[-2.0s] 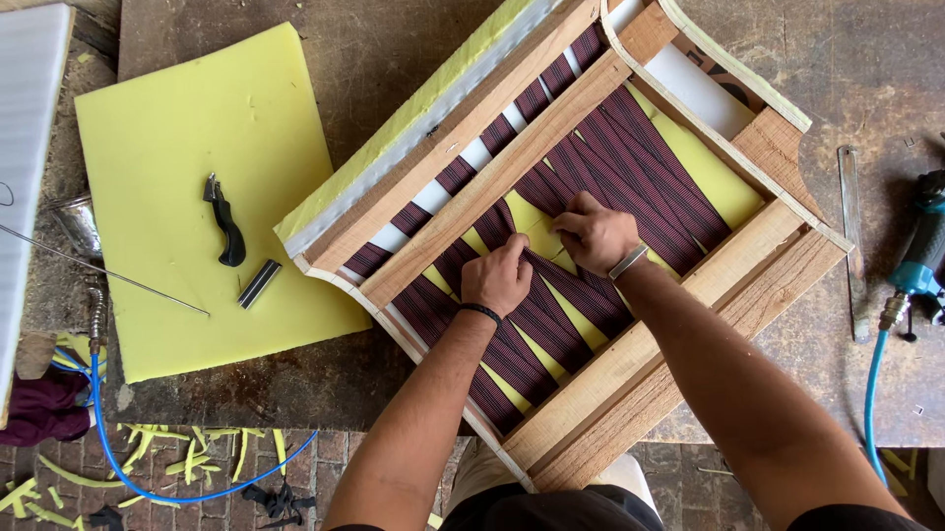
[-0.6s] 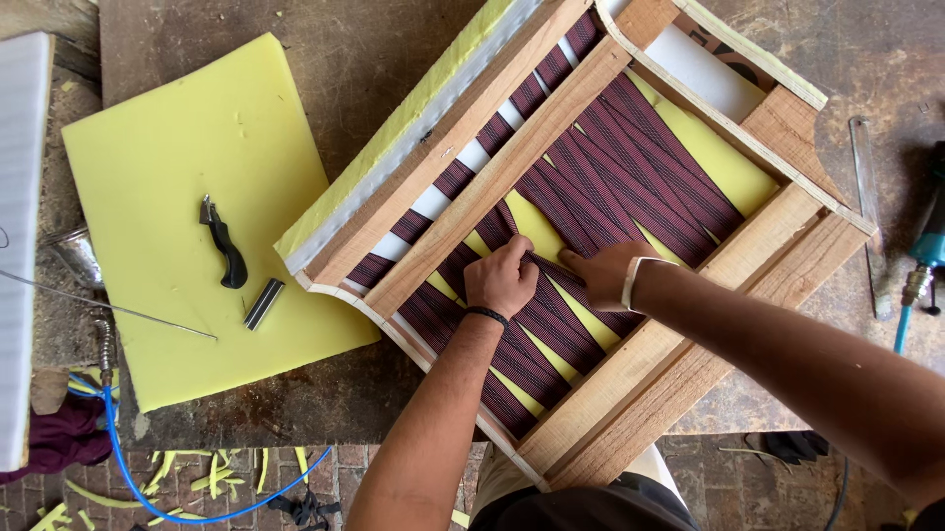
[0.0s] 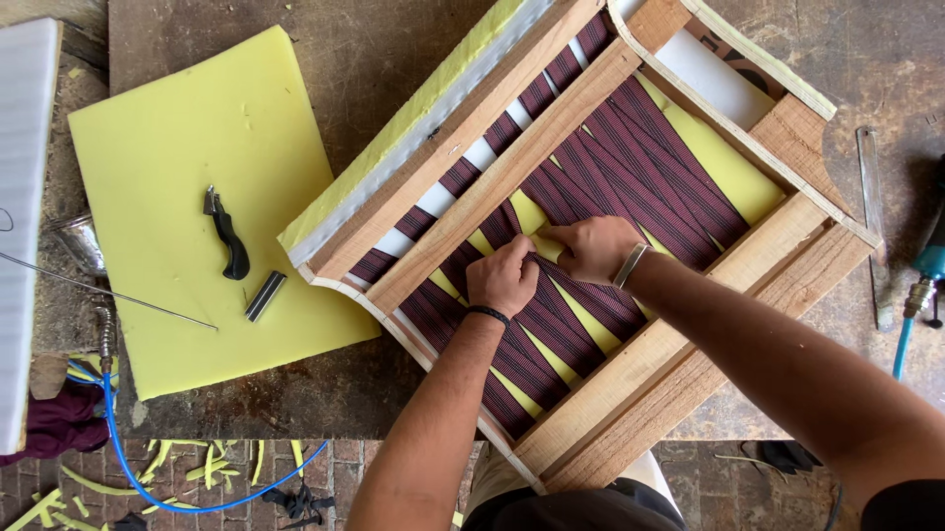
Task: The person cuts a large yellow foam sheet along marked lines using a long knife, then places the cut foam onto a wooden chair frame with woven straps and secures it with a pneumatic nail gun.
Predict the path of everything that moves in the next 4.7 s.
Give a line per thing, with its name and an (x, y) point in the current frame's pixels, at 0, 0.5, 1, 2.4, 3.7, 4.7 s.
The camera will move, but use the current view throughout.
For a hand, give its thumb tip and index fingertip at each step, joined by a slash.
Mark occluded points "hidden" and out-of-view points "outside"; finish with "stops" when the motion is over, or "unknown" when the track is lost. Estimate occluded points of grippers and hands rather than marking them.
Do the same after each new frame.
wooden chair frame with woven straps: (576, 227) (576, 227) (576, 227) (576, 227) (576, 227) (542, 219)
left hand: (531, 256)/(529, 248) (529, 258)/(530, 243) (502, 333)/(513, 303) (489, 335)/(504, 302) (483, 327)/(494, 297) (480, 326)/(485, 295)
right hand: (555, 255)/(541, 236) (564, 239)/(549, 214) (539, 258)/(548, 224) (528, 301)/(564, 251) (550, 341)/(551, 300) (545, 337)/(548, 297)

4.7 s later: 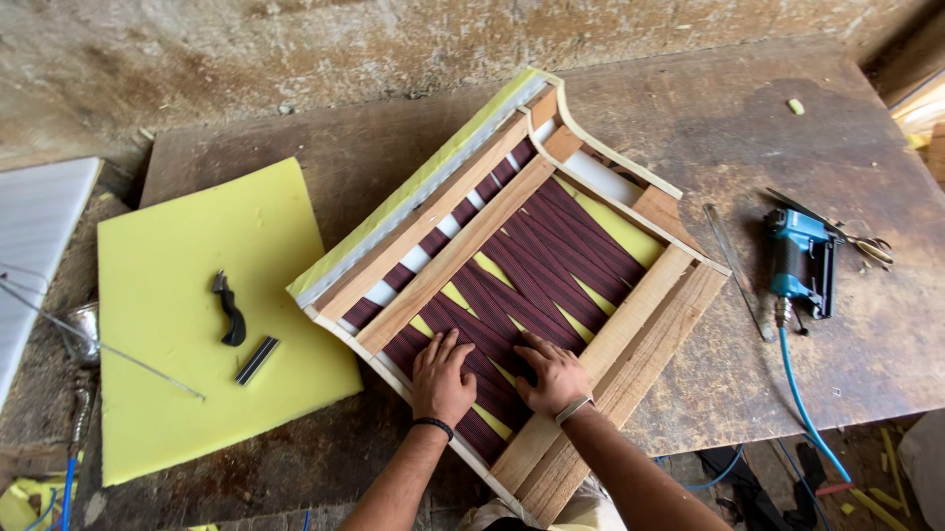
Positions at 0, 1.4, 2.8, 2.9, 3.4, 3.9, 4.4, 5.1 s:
wooden chair frame with woven straps: (509, 288) (524, 302) (541, 310) (542, 309) (548, 302) (545, 300) (540, 299) (533, 298)
blue pneumatic nail gun: (799, 260) (799, 260) (828, 261) (834, 244) (679, 215) (676, 210) (674, 202) (652, 195)
left hand: (464, 371)/(467, 344) (635, 405)/(571, 346) (619, 313)/(572, 279) (621, 315)/(573, 280) stops
right hand: (520, 380)/(520, 346) (618, 352)/(606, 323) (780, 264)/(791, 263) (784, 250)/(792, 239) (663, 245)/(660, 205) (661, 239)/(661, 199) (670, 223)/(654, 194) (649, 223)/(653, 213)

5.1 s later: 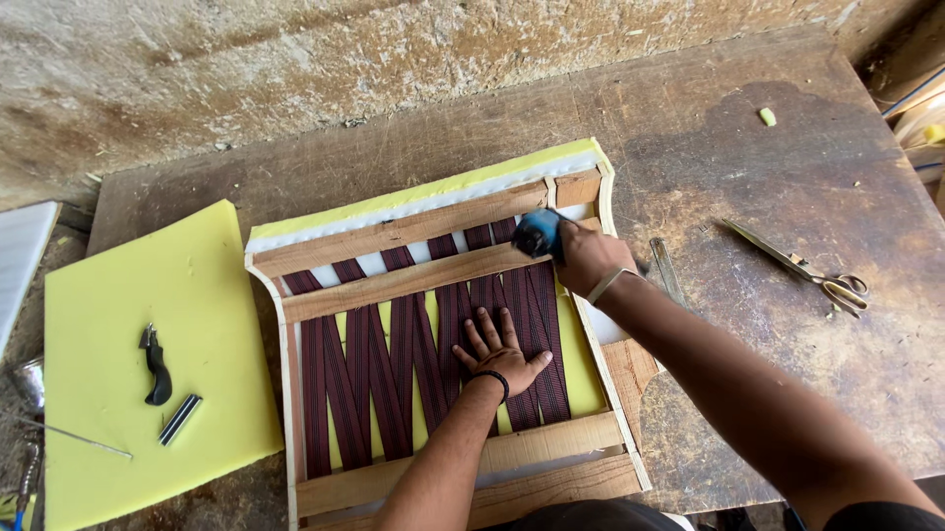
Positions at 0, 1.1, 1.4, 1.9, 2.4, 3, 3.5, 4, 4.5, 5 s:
wooden chair frame with woven straps: (443, 342) (445, 335) (444, 334) (447, 334) (453, 334) (446, 335) (445, 330) stops
blue pneumatic nail gun: (546, 236) (614, 225) (615, 224) (613, 227) (612, 229) (613, 227) (613, 225) (607, 227) (610, 228) (616, 213)
left hand: (551, 356)/(501, 309) (552, 359)/(502, 314) (552, 359)/(501, 314) (548, 359)/(499, 313) (513, 226)/(506, 171) (495, 231)/(515, 171) stops
right hand: (567, 256)/(575, 243) (607, 226)/(589, 221) (605, 228)/(589, 222) (602, 230)/(583, 223) (599, 228)/(583, 223) (601, 231)/(584, 224) (602, 227)/(587, 224) (596, 233)/(578, 228) (601, 230)/(585, 228) (604, 220)/(587, 217)

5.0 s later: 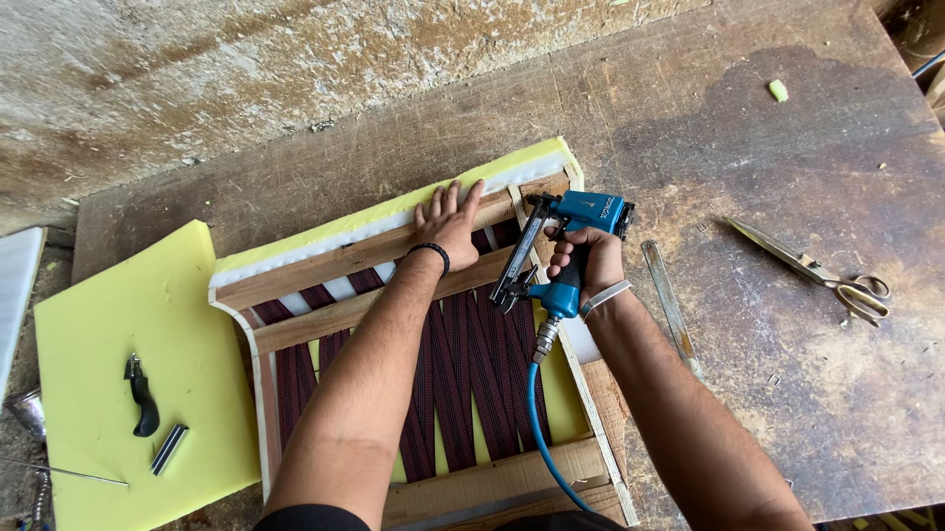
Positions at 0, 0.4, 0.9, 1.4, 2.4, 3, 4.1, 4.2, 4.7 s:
blue pneumatic nail gun: (569, 242) (563, 240) (562, 237) (644, 269) (658, 266) (554, 241) (558, 195) (573, 208) (541, 246)
right hand: (568, 235)/(550, 232) (561, 233)/(552, 230) (562, 230)/(547, 226) (632, 261)/(636, 261) (643, 288)/(660, 269) (556, 272)/(562, 245) (540, 208)/(550, 207) (555, 225)/(564, 218) (561, 275)/(559, 224)

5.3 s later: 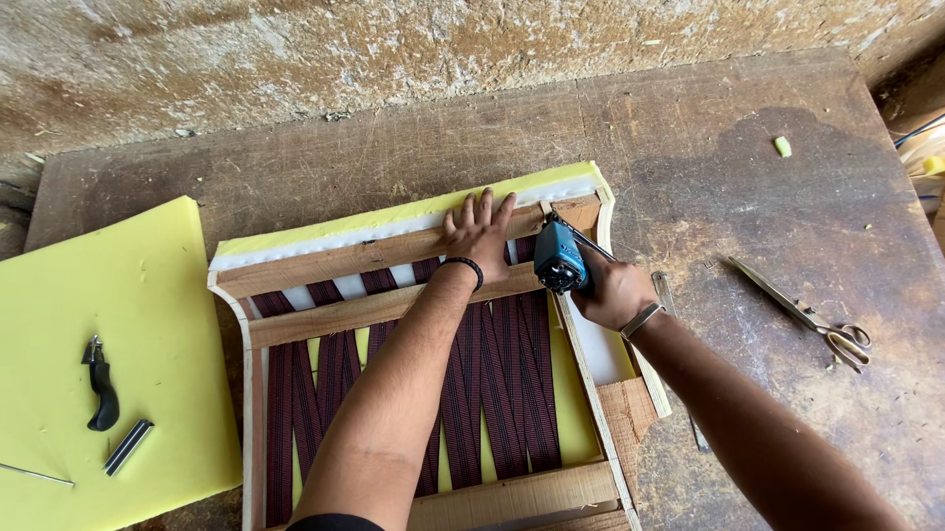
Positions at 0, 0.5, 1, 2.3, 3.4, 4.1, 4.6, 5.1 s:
blue pneumatic nail gun: (564, 258) (566, 259) (560, 260) (619, 263) (667, 291) (646, 271) (645, 277) (661, 293)
right hand: (583, 287)/(584, 242) (584, 286)/(586, 240) (578, 288)/(582, 251) (626, 295)/(635, 265) (663, 322)/(679, 301) (641, 290)/(650, 288) (641, 296)/(647, 299) (654, 311)/(662, 315)

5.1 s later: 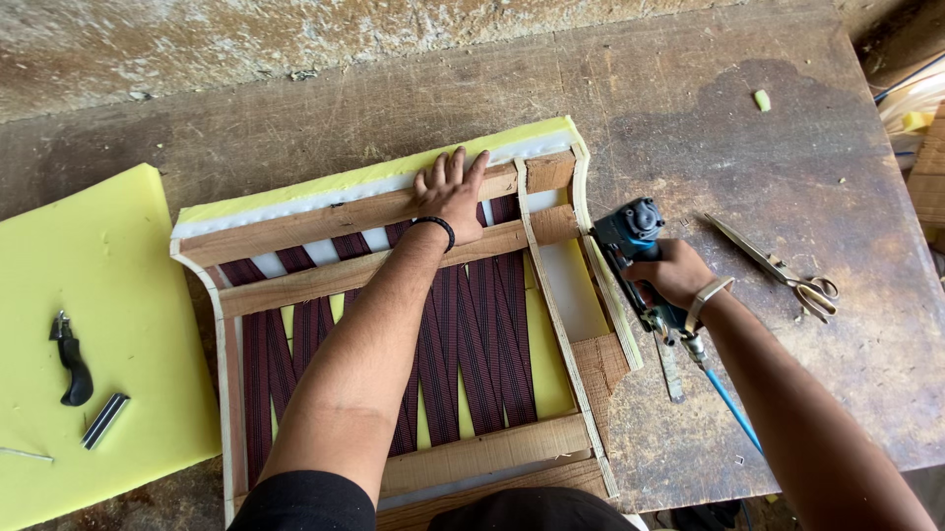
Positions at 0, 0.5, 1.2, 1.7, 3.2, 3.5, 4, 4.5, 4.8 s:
wooden chair frame with woven straps: (405, 316) (406, 314) (397, 329) (393, 332) (397, 336) (397, 335) (395, 332) stops
blue pneumatic nail gun: (635, 257) (676, 364) (671, 390) (675, 394) (629, 404) (633, 421) (639, 450) (644, 472) (644, 477)
left hand: (460, 229)/(483, 153) (537, 354)/(516, 292) (541, 359)/(520, 303) (536, 361)/(517, 305) (534, 348)/(519, 305) stops
right hand: (627, 275)/(635, 279) (670, 391)/(682, 399) (664, 408)/(672, 410) (667, 415)/(671, 412) (621, 426)/(626, 425) (622, 446)/(631, 446) (628, 475)/(630, 469) (632, 497)/(643, 498) (635, 505)/(638, 499)

